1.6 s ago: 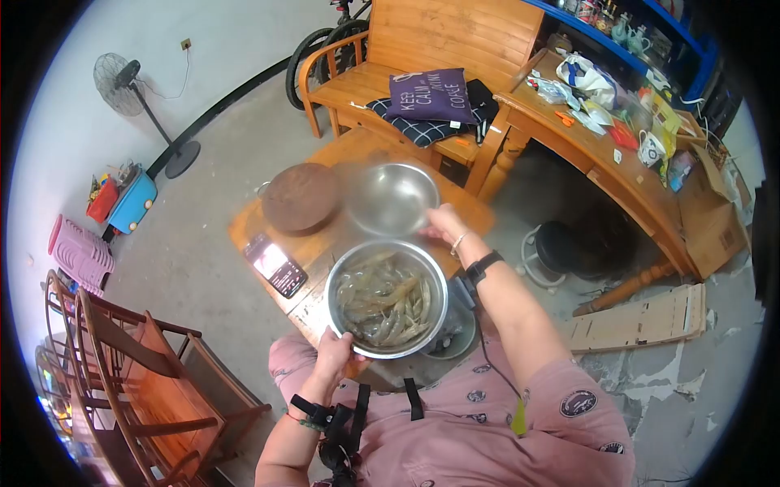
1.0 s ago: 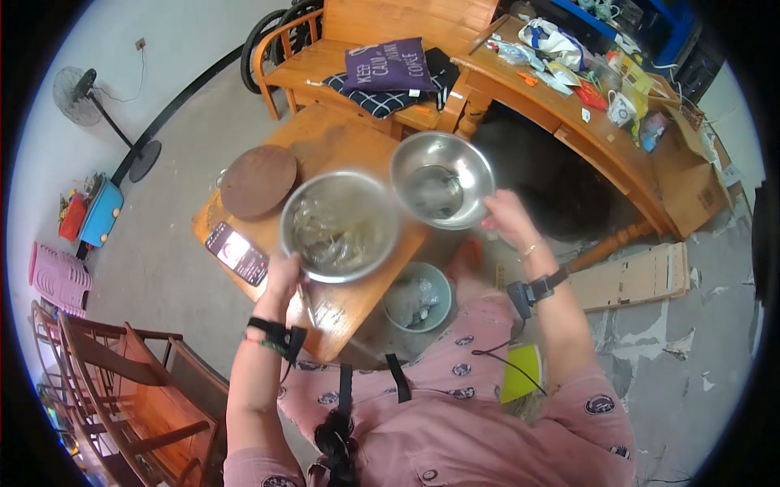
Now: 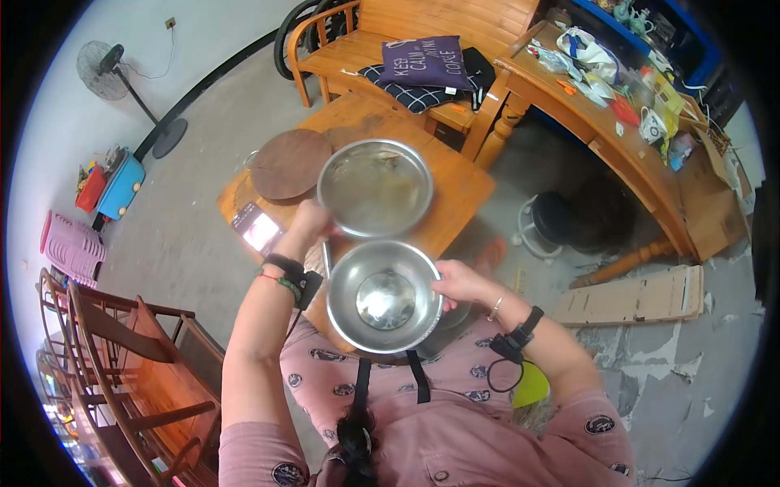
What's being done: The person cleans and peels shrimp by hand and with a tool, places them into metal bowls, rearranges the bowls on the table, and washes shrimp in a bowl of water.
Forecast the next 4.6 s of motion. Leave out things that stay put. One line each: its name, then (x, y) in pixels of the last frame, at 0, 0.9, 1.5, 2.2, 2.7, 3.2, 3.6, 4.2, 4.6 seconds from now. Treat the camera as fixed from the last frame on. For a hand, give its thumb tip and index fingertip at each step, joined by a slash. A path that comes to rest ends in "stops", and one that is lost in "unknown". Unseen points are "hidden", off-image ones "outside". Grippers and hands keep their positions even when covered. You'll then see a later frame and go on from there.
empty metal bowl: (384, 296) (368, 285) stops
raw shrimp: hidden hidden hidden (343, 262) (344, 281) (367, 283) (377, 283) (398, 293) (398, 283)
left hand: (332, 208)/(336, 208) (346, 212)/(347, 200) (355, 183)/(354, 172) (351, 259)/(346, 257) (351, 277)/(345, 271) (367, 284)/(362, 275) (376, 284)/(373, 278) (395, 296)/(389, 286) (398, 287)/(394, 275)
right hand: (432, 283)/(426, 281) (410, 263)/(407, 264) (405, 266)/(403, 267) (559, 289)/(558, 271) (467, 311)/(466, 295) (384, 293)/(377, 272) (390, 289)/(388, 276) (406, 299)/(404, 295) (409, 290)/(408, 287)

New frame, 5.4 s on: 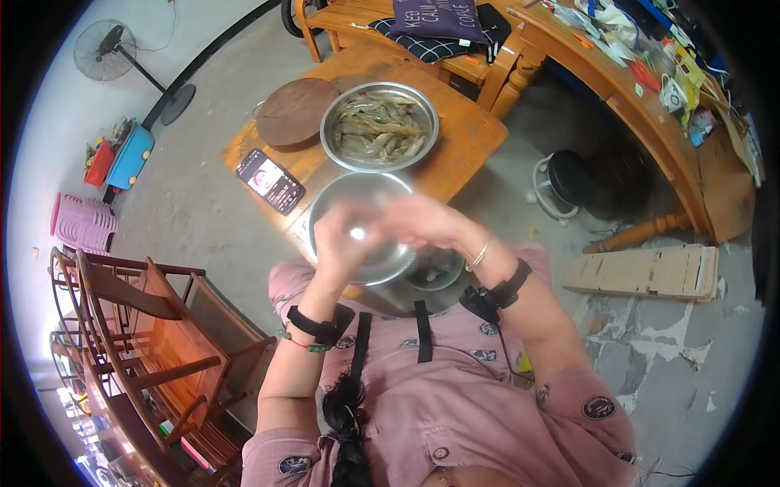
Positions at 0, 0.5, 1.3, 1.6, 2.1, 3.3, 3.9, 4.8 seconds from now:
raw shrimp: (379, 215) (375, 209) (376, 211) (382, 216) (374, 218) (366, 225) (354, 232) (372, 229)
left hand: (372, 219)/(367, 207) (370, 208)/(361, 202) (368, 209)/(366, 204) (378, 223)/(372, 214) (369, 216)/(372, 214) (363, 222)/(367, 206) (353, 222)/(356, 214) (368, 233)/(370, 222)
right hand: (384, 217)/(391, 226) (381, 214)/(391, 214) (384, 219)/(395, 212) (388, 228)/(400, 221) (379, 229)/(392, 222) (435, 213)/(440, 212) (448, 245)/(451, 242) (377, 239)/(376, 224)

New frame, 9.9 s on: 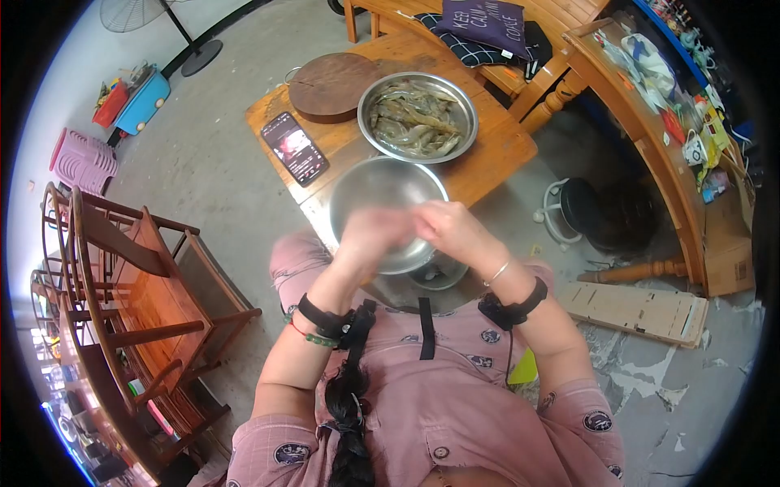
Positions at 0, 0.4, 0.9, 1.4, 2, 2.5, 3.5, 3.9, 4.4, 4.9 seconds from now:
raw shrimp: (411, 218) (414, 215) (419, 209) (420, 212) (420, 209) (418, 210) (383, 209) (384, 216) (403, 214) (403, 219)
left hand: (408, 223)/(408, 218) (412, 223)/(411, 215) (408, 221)/(408, 208) (408, 217)/(407, 202) (407, 218)/(411, 205) (400, 208)/(403, 195) (374, 198)/(374, 194) (379, 207)/(380, 202) (398, 215)/(404, 212) (401, 218)/(405, 221)
right hand: (417, 219)/(416, 210) (420, 210)/(415, 209) (428, 207)/(420, 205) (432, 205)/(423, 204) (426, 206)/(422, 207) (428, 202)/(425, 202) (471, 243)/(478, 242) (468, 230)/(468, 225) (413, 226)/(411, 213) (416, 230)/(411, 214)

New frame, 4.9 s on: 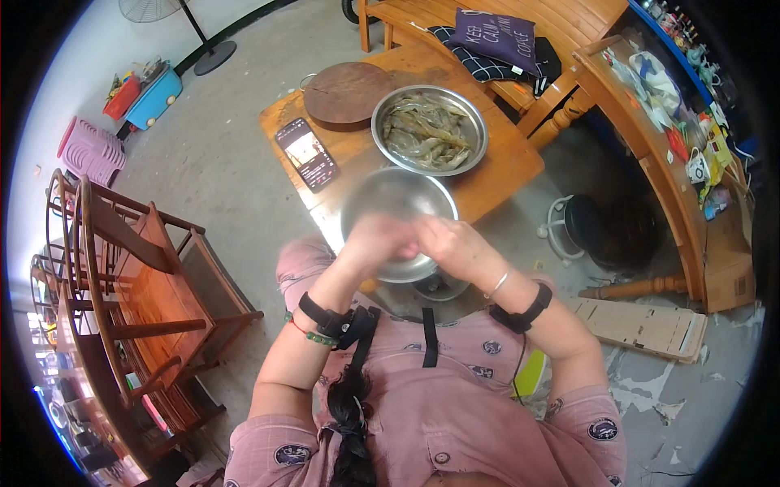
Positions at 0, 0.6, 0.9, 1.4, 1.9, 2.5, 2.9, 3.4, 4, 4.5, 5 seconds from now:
left hand: (411, 228)/(415, 231) (409, 228)/(412, 233) (408, 230)/(412, 234) (411, 233)/(414, 234) (412, 232)/(416, 232) (410, 225)/(414, 227) (413, 230)/(417, 230) (416, 226)/(421, 227) (416, 220)/(419, 214) (406, 211)/(405, 204) (400, 216)/(403, 220)
right hand: (426, 240)/(422, 224) (424, 240)/(425, 235) (424, 239)/(425, 234) (422, 234)/(421, 230) (429, 230)/(421, 222) (426, 231)/(421, 219) (430, 228)/(422, 216) (430, 222)/(427, 222) (433, 219)/(421, 213) (427, 248)/(422, 241) (477, 256)/(473, 256)

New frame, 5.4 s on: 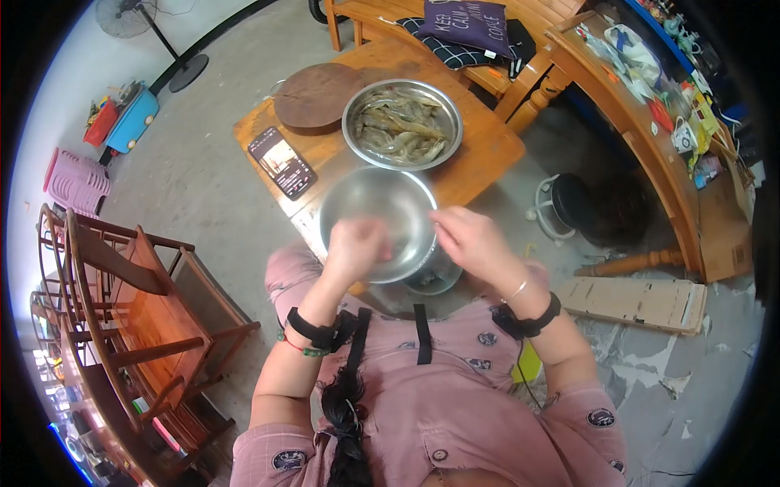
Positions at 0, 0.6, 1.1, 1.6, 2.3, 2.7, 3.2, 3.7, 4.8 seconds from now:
raw shrimp: (384, 233) (397, 232) (400, 231) (402, 228) (408, 225) (407, 229) (413, 232) (416, 237) (412, 228)
left hand: (383, 224)/(387, 228) (393, 230)/(397, 236) (395, 232)/(403, 235) (395, 234)/(402, 236) (400, 227)/(401, 220) (400, 227)/(401, 218) (401, 229)/(407, 220) (405, 237)/(411, 225) (401, 227)/(403, 216)
right hand: (442, 230)/(435, 215) (405, 241)/(411, 232) (405, 237)/(404, 228) (411, 230)/(408, 230) (417, 213)/(407, 216) (417, 214)/(410, 215) (420, 215)/(411, 218) (420, 222)/(418, 223) (420, 217)/(411, 211)

